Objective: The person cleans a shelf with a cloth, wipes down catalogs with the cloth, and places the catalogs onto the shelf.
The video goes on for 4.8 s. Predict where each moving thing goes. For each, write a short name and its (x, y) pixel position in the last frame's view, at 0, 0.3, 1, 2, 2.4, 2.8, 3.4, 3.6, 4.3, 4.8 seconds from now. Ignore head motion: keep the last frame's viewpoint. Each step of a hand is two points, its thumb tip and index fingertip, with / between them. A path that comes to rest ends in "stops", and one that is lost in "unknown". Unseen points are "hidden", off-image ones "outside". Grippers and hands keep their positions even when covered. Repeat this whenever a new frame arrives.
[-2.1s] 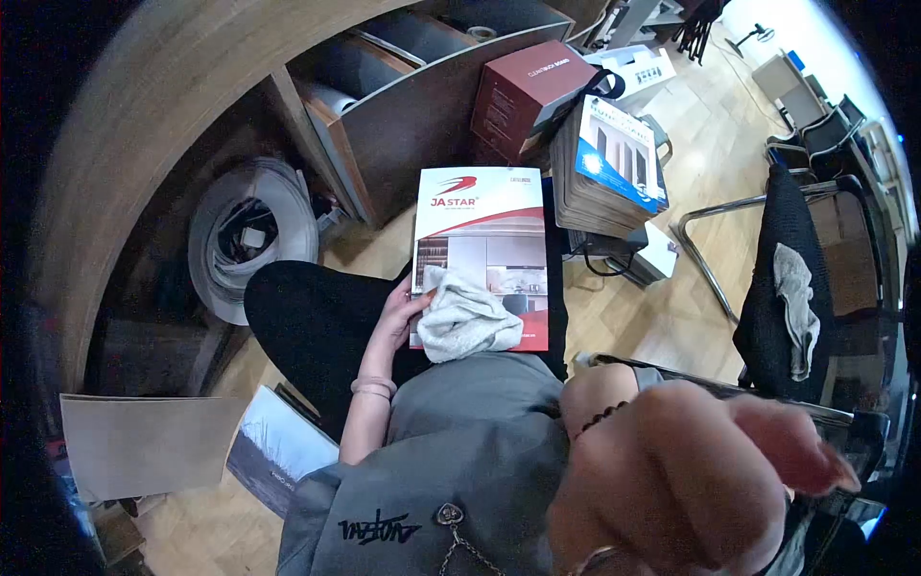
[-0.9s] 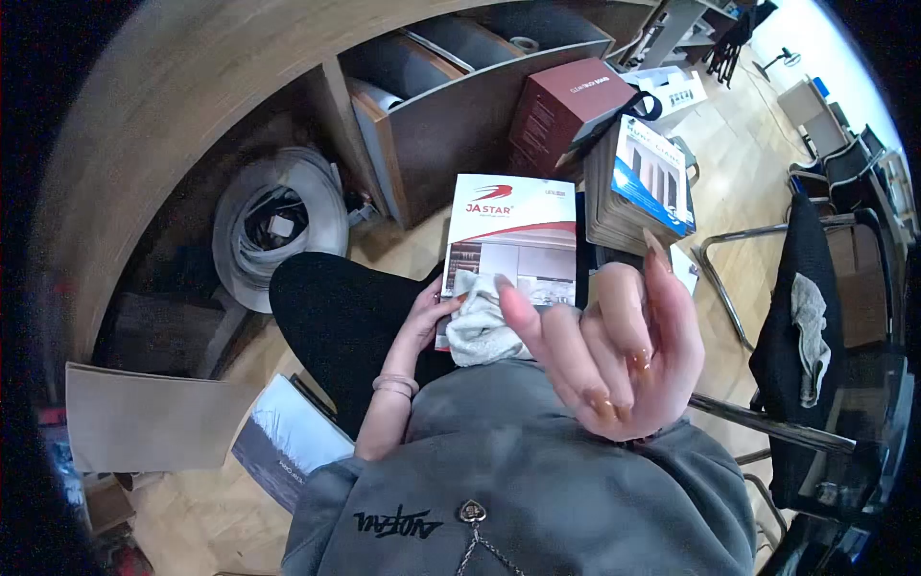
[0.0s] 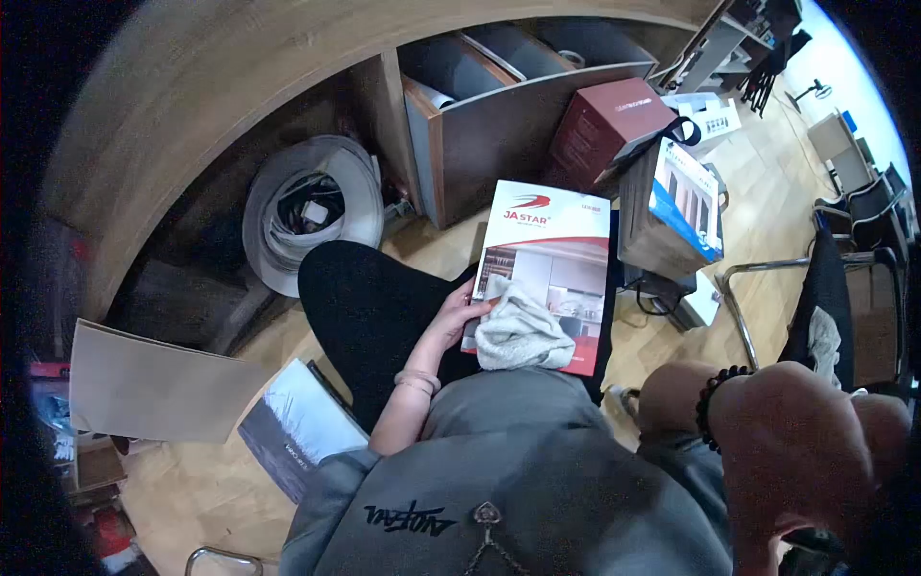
white cleaning cloth: (521, 331) (521, 331) (521, 331) (475, 282) (475, 230) (466, 249) (559, 250) (529, 321) (586, 246) (519, 247)
left hand: (490, 307)/(493, 278) (492, 310)/(495, 280) (490, 306)/(494, 282) (433, 264)/(479, 272) (431, 267)/(491, 274) (428, 268)/(488, 274) (474, 282)/(493, 283) (481, 287)/(494, 279) (492, 301)/(497, 282) (494, 300)/(501, 288)
right hand: (746, 559)/(819, 525) (758, 549)/(803, 527) (762, 491)/(738, 482) (478, 311)/(461, 274) (479, 234)/(475, 211) (471, 266)/(482, 246) (552, 303)/(541, 269) (538, 363)/(517, 335) (577, 273)/(594, 237) (544, 264)/(542, 227)

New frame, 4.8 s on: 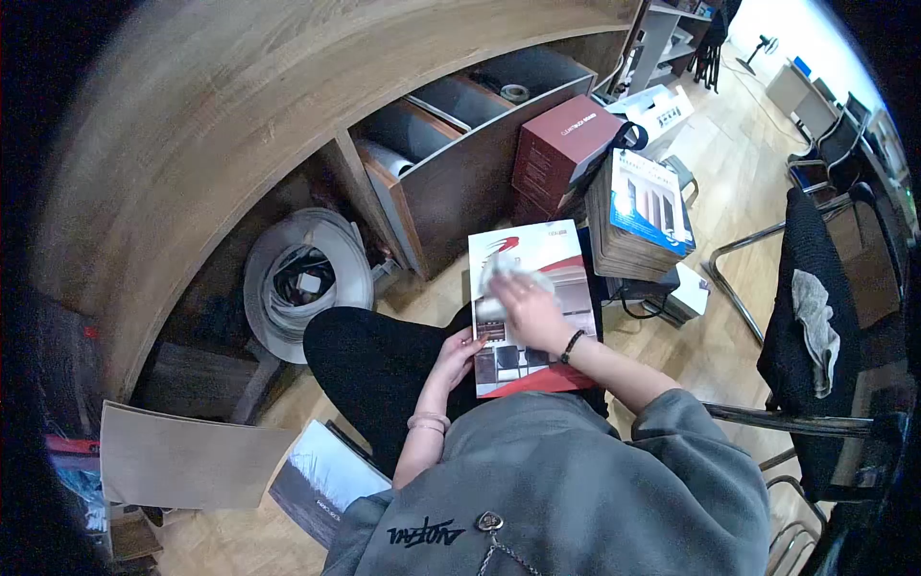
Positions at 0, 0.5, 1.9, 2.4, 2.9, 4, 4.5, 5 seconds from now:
red and white JASTAR catalog binder: (532, 307) (532, 305) (486, 281) (507, 281) (542, 250) (504, 311) (513, 288) (472, 299)
white cleaning cloth: (499, 284) (478, 307) (589, 268) (562, 261) (490, 327) (542, 238) (563, 275) (547, 308)
left hand: (485, 338)/(490, 326) (482, 339)/(487, 324) (467, 325)/(447, 306) (502, 343)/(472, 301) (492, 361)/(473, 320) (500, 355)/(473, 314) (496, 351)/(465, 316) (477, 358)/(444, 328)
right hand: (523, 296)/(514, 262) (497, 313)/(474, 289) (595, 263)/(586, 248) (584, 234)/(570, 224) (491, 384)/(472, 359) (543, 244)/(547, 215) (543, 227)/(549, 200) (519, 283)/(522, 256)

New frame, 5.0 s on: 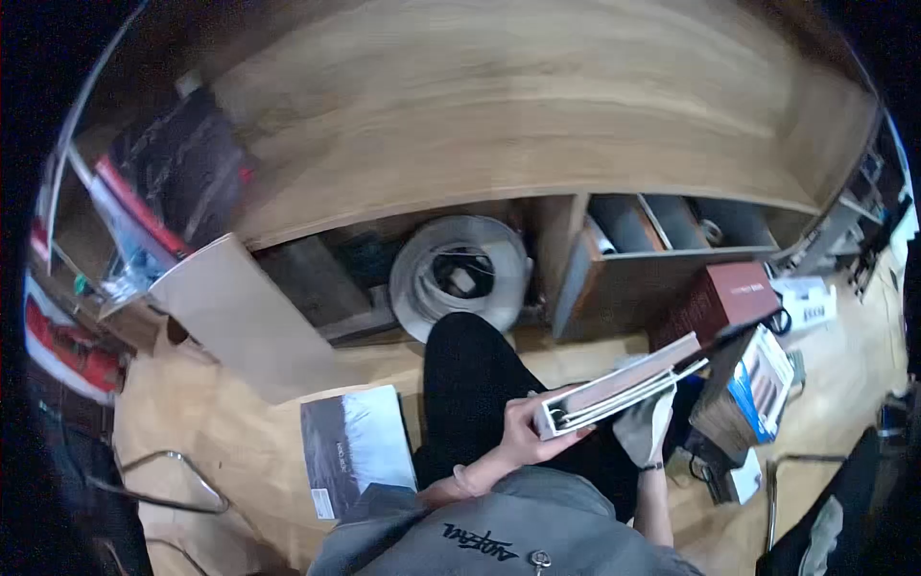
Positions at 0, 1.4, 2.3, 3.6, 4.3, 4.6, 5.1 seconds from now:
red and white JASTAR catalog binder: (619, 387) (215, 143) (203, 147) (226, 180) stops
white cleaning cloth: (640, 425) (290, 189) (292, 183) (320, 272) (392, 421) (389, 425) (391, 429)
left hand: (586, 431)/(578, 394) (179, 104)/(165, 123) (174, 129)/(165, 106) outside (209, 575)/(218, 558) (229, 410)/(204, 385) (299, 463)/(318, 485)
right hand: (638, 394)/(650, 374) (306, 201)/(281, 188) (311, 199)/(286, 181) (350, 275)/(318, 261) (377, 394)/(373, 405) (375, 406)/(371, 417) (381, 414)/(380, 422)

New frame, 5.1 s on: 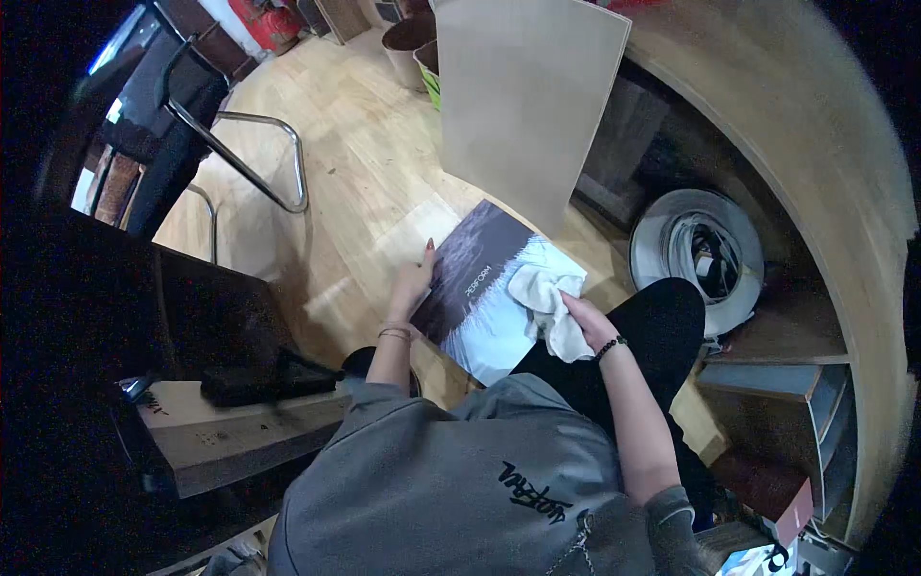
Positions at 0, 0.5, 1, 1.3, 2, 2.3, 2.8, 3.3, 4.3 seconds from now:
white cleaning cloth: (550, 305) (629, 388) (634, 531) (608, 546) (703, 476) (718, 472) (728, 461) (704, 467) hidden
purple and pale blue PERFORM catalog: (492, 292) (616, 287) (709, 489) (680, 492) (689, 493) (688, 495) (689, 500) (688, 500) hidden
left hand: (432, 245)/(422, 275) (564, 194)/(526, 205) (764, 442)/(736, 420) (726, 443)/(704, 422) (714, 400)/(708, 417) (707, 413)/(708, 417) (711, 409)/(711, 419) (707, 416)/(706, 419) unknown
right hand: (558, 287)/(544, 289) (652, 372)/(647, 351) (649, 540)/(653, 527) (625, 551)/(622, 544) (666, 482)/(705, 479) (680, 477)/(718, 468) (695, 469)/(731, 458) (670, 491)/(705, 480) unknown

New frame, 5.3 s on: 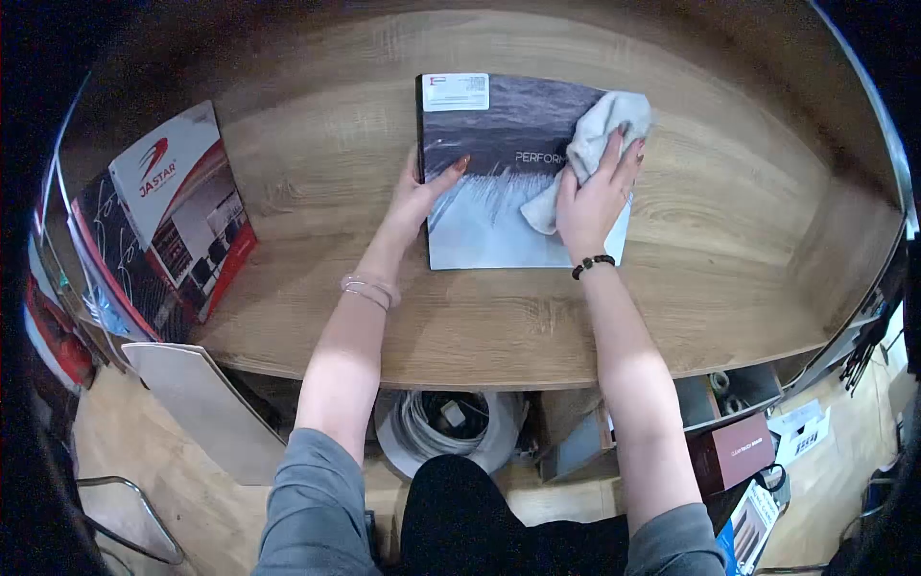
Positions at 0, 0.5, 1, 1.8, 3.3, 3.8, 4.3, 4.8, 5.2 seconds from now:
white cleaning cloth: (599, 144) (596, 149) (524, 139) (553, 137) (603, 164) (620, 147) (546, 147) (588, 161) (631, 220)
left hand: (462, 169)/(452, 157) (412, 147)/(429, 167) (403, 152)/(431, 156) (390, 137)/(440, 145) (446, 162)/(444, 155) (445, 159)/(446, 153) (446, 163)/(446, 158) (449, 173)/(450, 167) (471, 176)/(471, 171)
right hand: (571, 168)/(613, 131) (554, 178)/(575, 126) (529, 197)/(517, 146) (555, 180)/(553, 132) (595, 170)/(635, 154) (566, 170)/(595, 126) (552, 185)/(568, 137) (600, 170)/(615, 146) (641, 165)/(629, 182)

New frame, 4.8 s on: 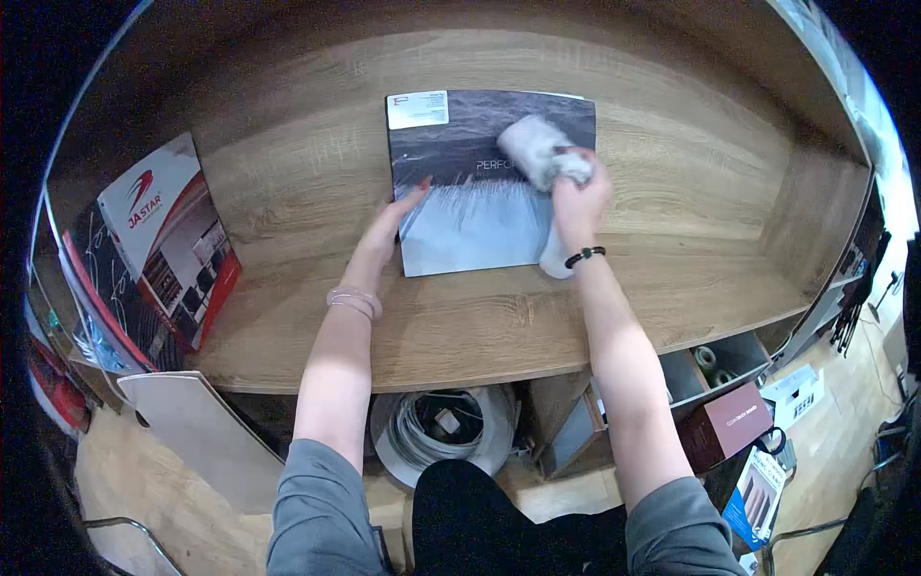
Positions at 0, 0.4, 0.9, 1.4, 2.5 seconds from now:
white cleaning cloth: (547, 161) (594, 213) (677, 292) (579, 306) (616, 339)
purple and pale blue PERFORM catalog: (491, 181) (500, 181) (584, 311) (593, 325) (558, 307)
left hand: (419, 187)/(419, 182) (439, 187)/(439, 182) (501, 243)/(479, 241) (520, 303)/(528, 247) (530, 261)/(546, 229)
right hand: (559, 168)/(571, 144) (598, 160)/(590, 177) (657, 263)/(675, 271) (584, 351)/(585, 319) (689, 239)/(633, 246)

